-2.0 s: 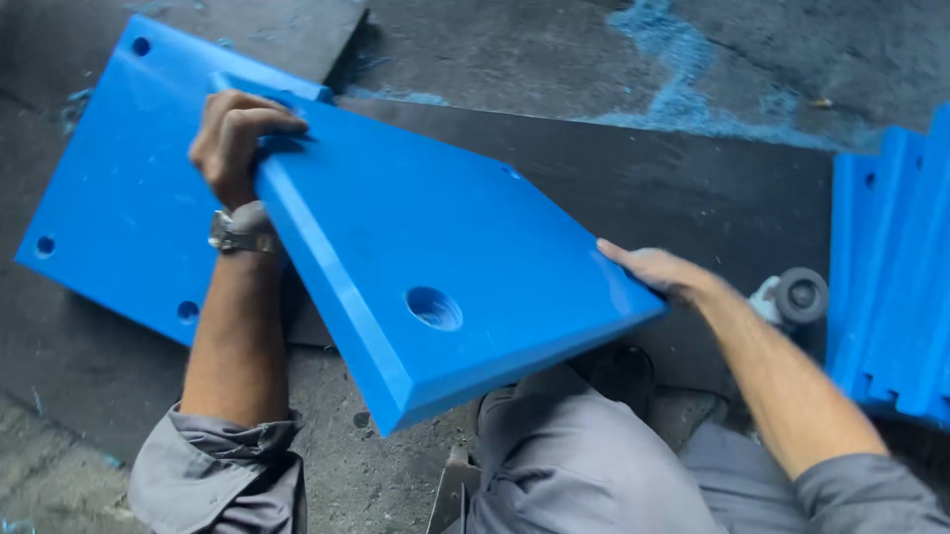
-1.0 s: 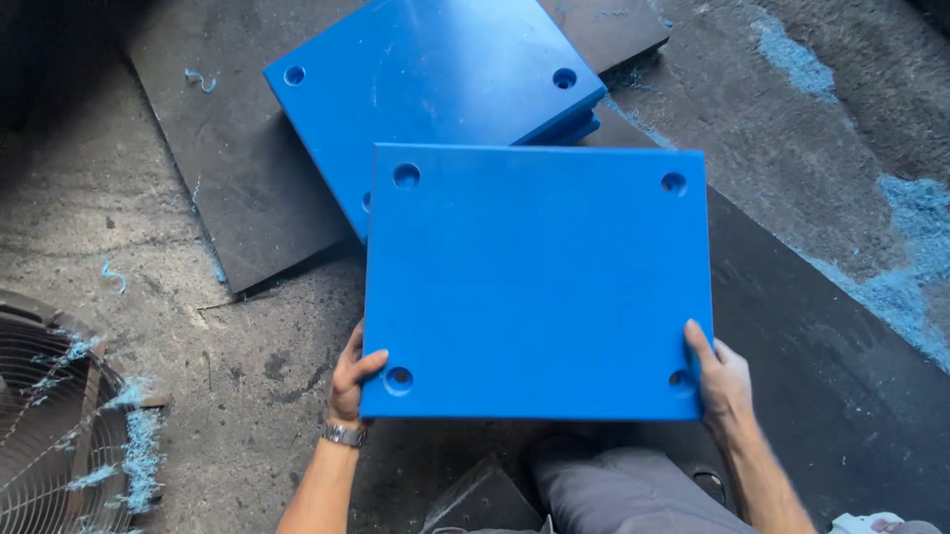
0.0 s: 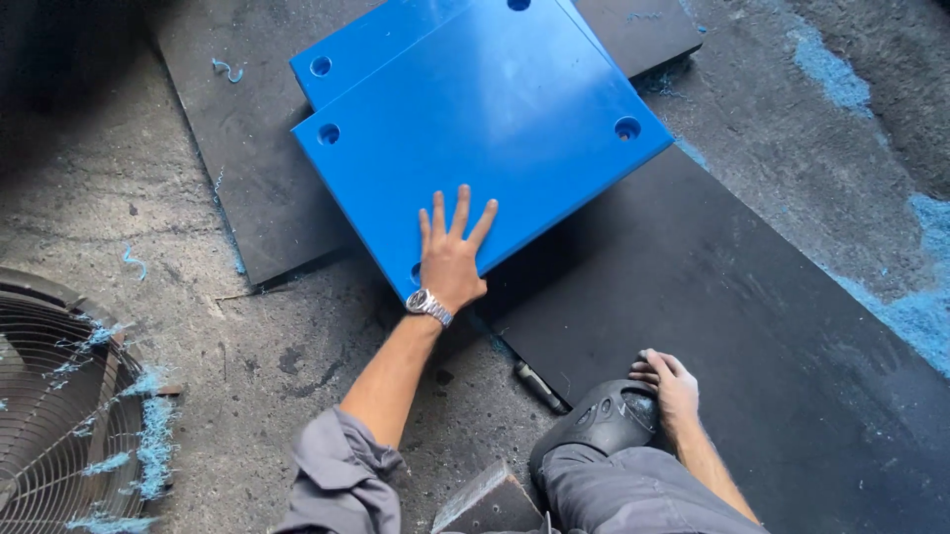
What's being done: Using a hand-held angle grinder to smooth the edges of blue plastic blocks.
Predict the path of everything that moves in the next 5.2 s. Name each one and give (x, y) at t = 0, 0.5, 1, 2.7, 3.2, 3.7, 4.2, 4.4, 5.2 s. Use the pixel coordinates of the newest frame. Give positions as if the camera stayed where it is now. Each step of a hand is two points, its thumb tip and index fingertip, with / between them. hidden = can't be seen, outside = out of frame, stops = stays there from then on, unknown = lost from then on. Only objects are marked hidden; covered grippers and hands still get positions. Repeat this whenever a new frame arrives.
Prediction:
blue plastic block with four holes: (478, 126) (491, 81) (689, 197) stops
left hand: (480, 279)/(495, 202) (467, 224)/(499, 157) (506, 238)/(517, 191) outside outside outside (860, 261)/(891, 295) outside outside
right hand: (648, 352)/(640, 352) (642, 376)/(645, 374) (692, 403)/(696, 397) outside unknown

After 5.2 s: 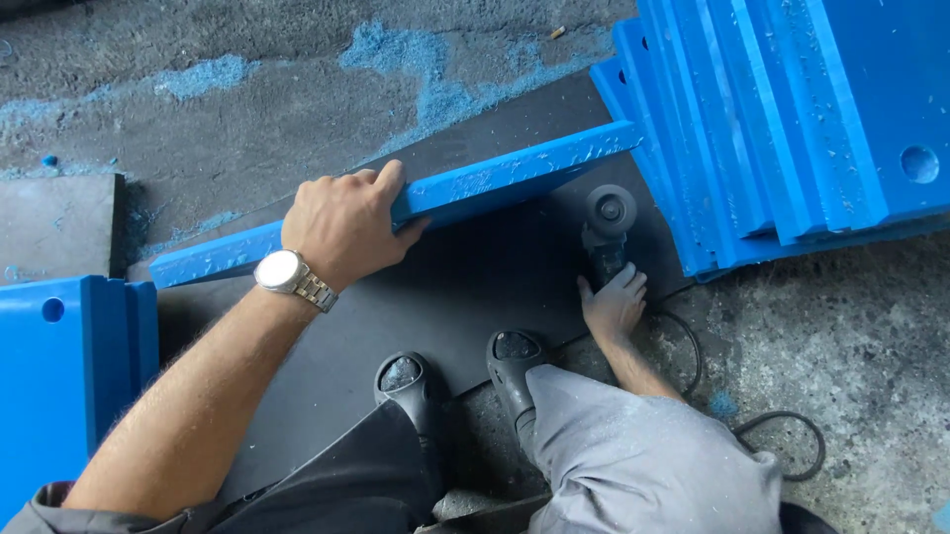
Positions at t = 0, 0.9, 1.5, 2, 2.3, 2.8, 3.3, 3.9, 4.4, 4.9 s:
blue plastic block with four holes: (408, 205) (397, 213) (397, 216) (397, 216) (392, 217) (391, 219) (394, 221) (400, 221) (401, 229) (409, 238)
hand-held angle grinder: (609, 249) (715, 284) (703, 260) (704, 259) (664, 267) (638, 263) (631, 272) (871, 196) (710, 287) (629, 287)
left hand: (421, 226)/(385, 191) (413, 235)/(376, 196) (413, 239)/(375, 209) (415, 238)/(378, 207) (415, 239)/(377, 205) (415, 238)/(381, 204) (415, 240)/(380, 204) (412, 232)/(372, 202) (413, 254)/(378, 221) (413, 261)/(378, 232)
right hand: (580, 280)/(634, 263) (711, 332)/(676, 274) (686, 273)/(684, 237) (691, 268)/(681, 238) (652, 283)/(645, 243) (622, 287)/(624, 235) (616, 293)/(614, 249) (834, 221)/(828, 145) (691, 283)/(684, 250) (609, 297)/(613, 261)

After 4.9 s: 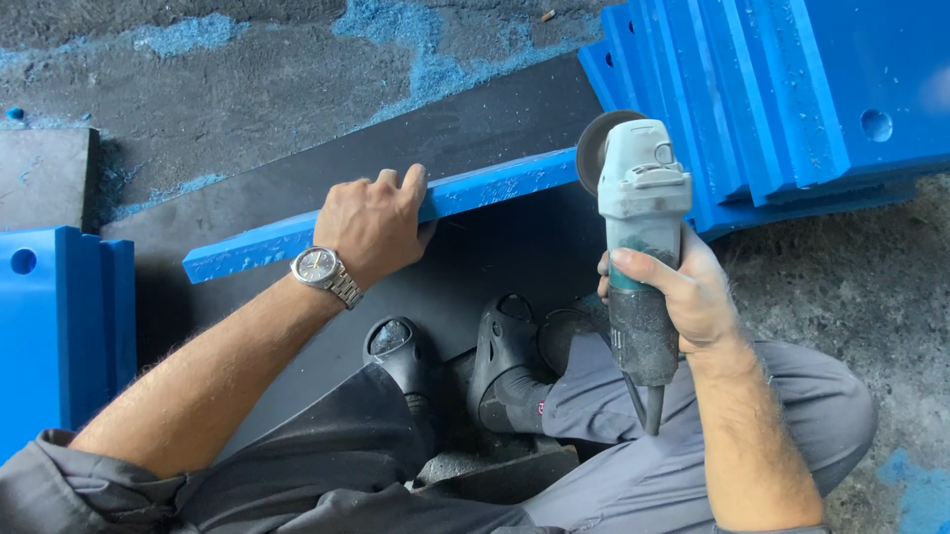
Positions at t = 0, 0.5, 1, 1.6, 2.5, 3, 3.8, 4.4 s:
hand-held angle grinder: (643, 245) (611, 278) (621, 278) (595, 274) (562, 282) (539, 283) (538, 267) (474, 282)
left hand: (432, 225)/(402, 194) (427, 222)/(396, 189) (433, 223)/(396, 190) (391, 230)/(349, 209) (384, 232)/(341, 216) (384, 233)/(333, 217) (320, 239)/(272, 221) (277, 244)/(221, 226)
right hand: (626, 253)/(625, 226) (595, 290)/(598, 256) (603, 287)/(601, 255) (570, 281)/(578, 249) (537, 303)/(540, 271) (519, 303)/(525, 265) (511, 281)/(519, 249) (441, 300)/(453, 264)

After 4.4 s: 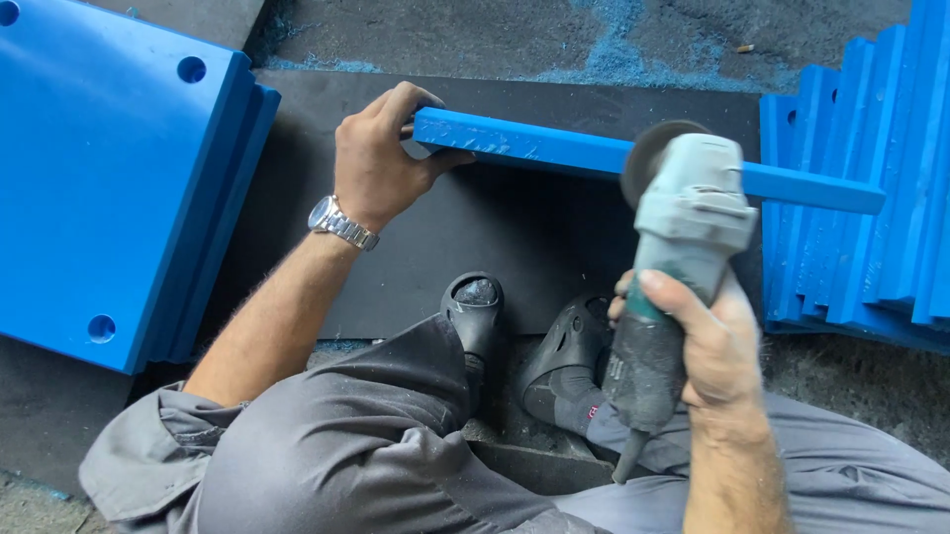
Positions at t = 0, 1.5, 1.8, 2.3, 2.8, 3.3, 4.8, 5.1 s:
blue plastic block with four holes: (638, 160) (594, 158) (593, 159) (591, 159) (612, 170) (616, 173) (693, 83) (829, 53)
hand-held angle grinder: (675, 274) (500, 239) (518, 246) (521, 245) (488, 264) (855, 320) (878, 398) (889, 398)
left hand: (467, 150)/(433, 109) (440, 146)/(410, 99) (440, 147)/(408, 99) (438, 149)/(412, 100) (429, 150)/(419, 110) (454, 156)/(433, 115) (892, 66)/(885, 25) outside
right hand: (644, 279)/(645, 247) (459, 257)/(487, 213) (479, 269)/(501, 227) (487, 265)/(505, 229) (477, 258)/(475, 245) (891, 293)/(824, 283) (886, 405)/(842, 366) (885, 407)/(850, 363)

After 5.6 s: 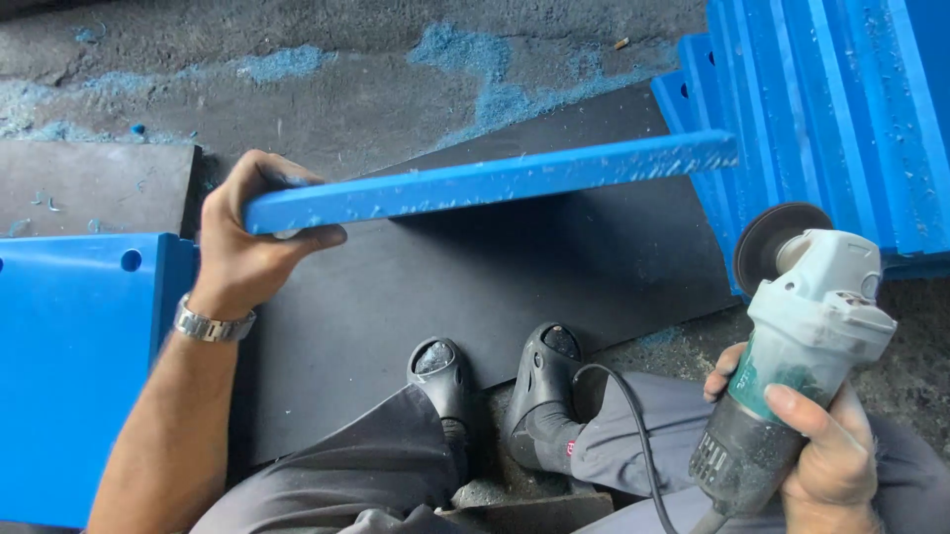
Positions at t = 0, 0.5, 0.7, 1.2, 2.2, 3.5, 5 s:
blue plastic block with four holes: (490, 181) (481, 207) (477, 222) (459, 191) (461, 211) (456, 215) (452, 210)
hand-held angle grinder: (790, 363) (800, 369) (793, 375) (794, 380) (759, 275) (741, 286) (565, 314)
left hand: (350, 233)/(312, 187) (370, 252)/(307, 212) (363, 261)/(297, 229) (352, 252)/(279, 225) (359, 267)/(300, 229) (364, 273)/(301, 228) (355, 266)/(290, 229)
right hand: (773, 387)/(763, 319) (774, 400)/(762, 335) (769, 409)/(763, 334) (763, 409)/(774, 332) (725, 289)/(728, 239) (717, 301)/(716, 251) (532, 356)/(541, 312)

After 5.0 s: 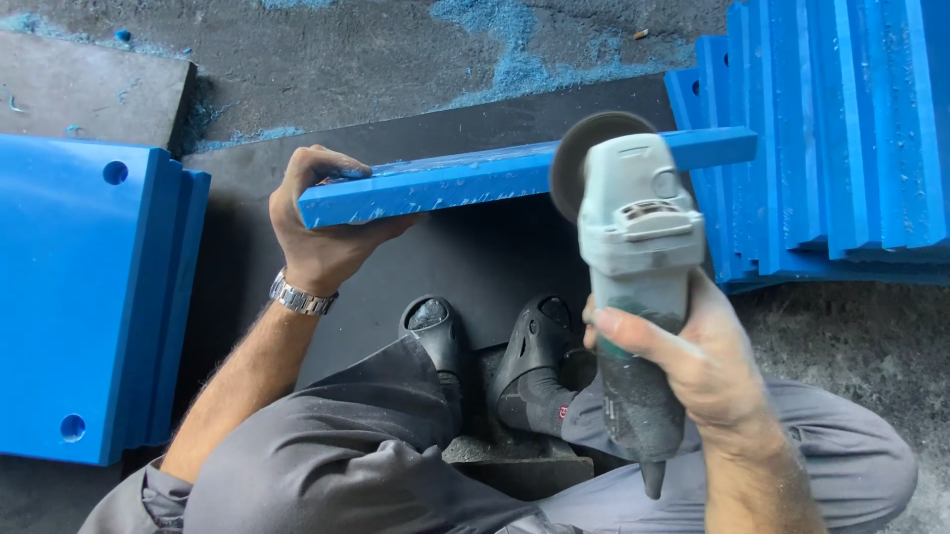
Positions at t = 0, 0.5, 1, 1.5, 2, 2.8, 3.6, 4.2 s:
blue plastic block with four holes: (522, 174) (518, 176) (508, 177) (505, 181) (500, 185) (494, 186) (493, 187) (530, 190)
hand-held angle grinder: (638, 285) (564, 292) (566, 294) (553, 310) (527, 321) (426, 319) (474, 332) (533, 355)
left hand: (413, 219)/(357, 170) (410, 222)/(351, 172) (400, 216)/(348, 179) (394, 220)/(345, 185) (394, 219)/(342, 183) (391, 217)/(342, 182) (396, 220)/(344, 185) (401, 230)/(363, 194)
right hand: (607, 321)/(606, 282) (530, 328)/(546, 272) (532, 321)/(542, 278) (514, 338)/(523, 296) (489, 353)/(500, 309) (392, 359)/(419, 306) (438, 375)/(457, 324) (524, 378)/(510, 337)

